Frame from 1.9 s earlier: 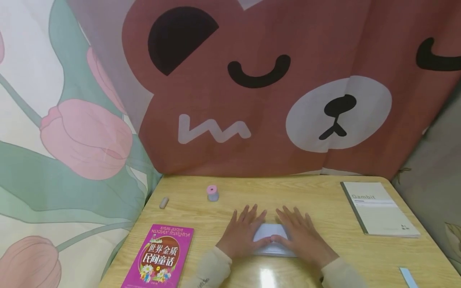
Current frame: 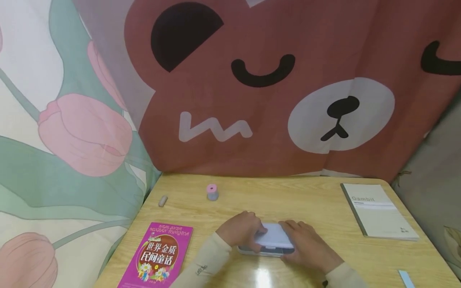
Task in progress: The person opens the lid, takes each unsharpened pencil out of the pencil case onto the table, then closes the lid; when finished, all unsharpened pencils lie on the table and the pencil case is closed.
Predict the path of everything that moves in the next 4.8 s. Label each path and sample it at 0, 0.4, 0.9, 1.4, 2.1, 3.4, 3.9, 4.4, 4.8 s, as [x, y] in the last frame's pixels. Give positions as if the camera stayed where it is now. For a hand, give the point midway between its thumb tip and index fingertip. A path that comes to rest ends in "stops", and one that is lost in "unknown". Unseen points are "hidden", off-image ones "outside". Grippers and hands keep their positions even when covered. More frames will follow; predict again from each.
pale blue pencil case: [270, 239] [270, 238] [270, 239] [269, 236] [269, 232] [268, 227] stops
red pencil: hidden hidden hidden hidden hidden hidden [267, 229] [315, 224] [335, 239]
left hand: [263, 243] [265, 237] [264, 228] [255, 227] [251, 230] stops
right hand: [282, 241] [280, 235] [280, 227] [279, 220] [282, 210] [276, 236] [280, 232] [323, 228] [344, 242]

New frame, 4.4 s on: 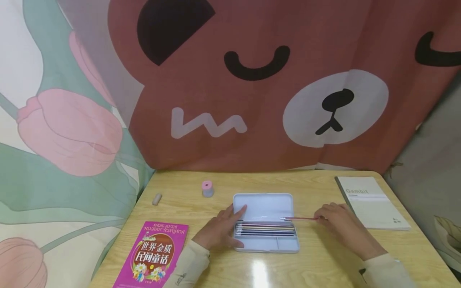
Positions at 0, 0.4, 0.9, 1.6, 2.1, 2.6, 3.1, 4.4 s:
red pencil: [311, 218] [331, 232] [332, 238] stops
yellow pencil: hidden hidden hidden hidden hidden [265, 226] [266, 226] [333, 243]
right hand: [319, 222] [339, 236] [339, 240] [304, 227] [271, 227] [267, 230] [267, 228] [332, 247]

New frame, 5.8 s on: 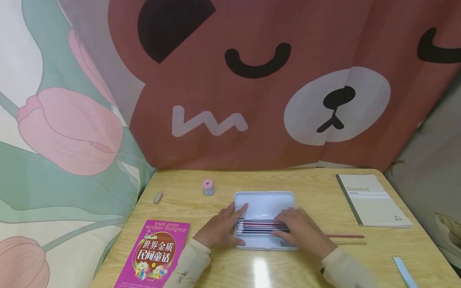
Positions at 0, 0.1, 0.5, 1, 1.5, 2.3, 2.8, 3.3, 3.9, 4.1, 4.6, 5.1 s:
dark gray pencil: hidden hidden hidden hidden [268, 225] [315, 220] [332, 228] stops
right hand: [275, 230] [271, 229] [264, 228] [265, 230] [266, 229] [320, 223] [329, 234] [325, 233] [289, 226] [282, 228] [278, 228] [278, 230]

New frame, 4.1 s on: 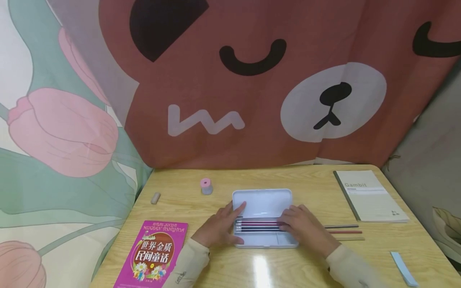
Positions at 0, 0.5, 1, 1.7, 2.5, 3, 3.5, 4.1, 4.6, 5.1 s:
pink pencil: hidden hidden [266, 224] [270, 225] [320, 232] [333, 245] stops
right hand: [280, 225] [277, 226] [276, 227] [279, 226] [330, 236] [350, 248] [348, 249] [318, 236] [286, 223] [265, 225]

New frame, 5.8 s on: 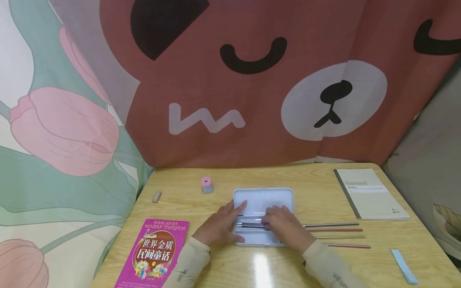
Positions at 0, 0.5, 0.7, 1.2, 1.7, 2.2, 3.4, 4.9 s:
dark blue pencil: [267, 223] [269, 220] [287, 222] [333, 240] [337, 252] [338, 248] stops
pink pencil: hidden hidden [267, 225] [267, 225] [267, 225] [267, 225] [267, 226] [318, 224]
right hand: [267, 227] [273, 222] [291, 225] [335, 245] [341, 256] [338, 252] [273, 225] [325, 229]

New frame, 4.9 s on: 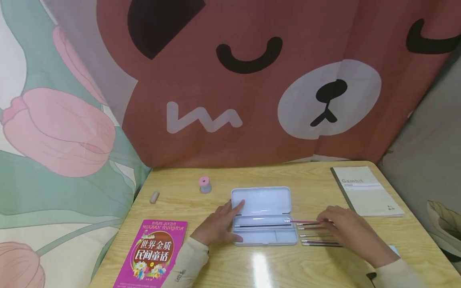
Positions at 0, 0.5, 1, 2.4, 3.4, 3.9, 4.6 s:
pink pencil: [316, 222] [338, 251] stops
dark blue pencil: [263, 226] [263, 226] [263, 226] [263, 225] [283, 215] [314, 213] [325, 218]
right hand: [322, 226] [347, 255] [346, 254] [275, 224] [299, 217] [331, 217] [339, 219]

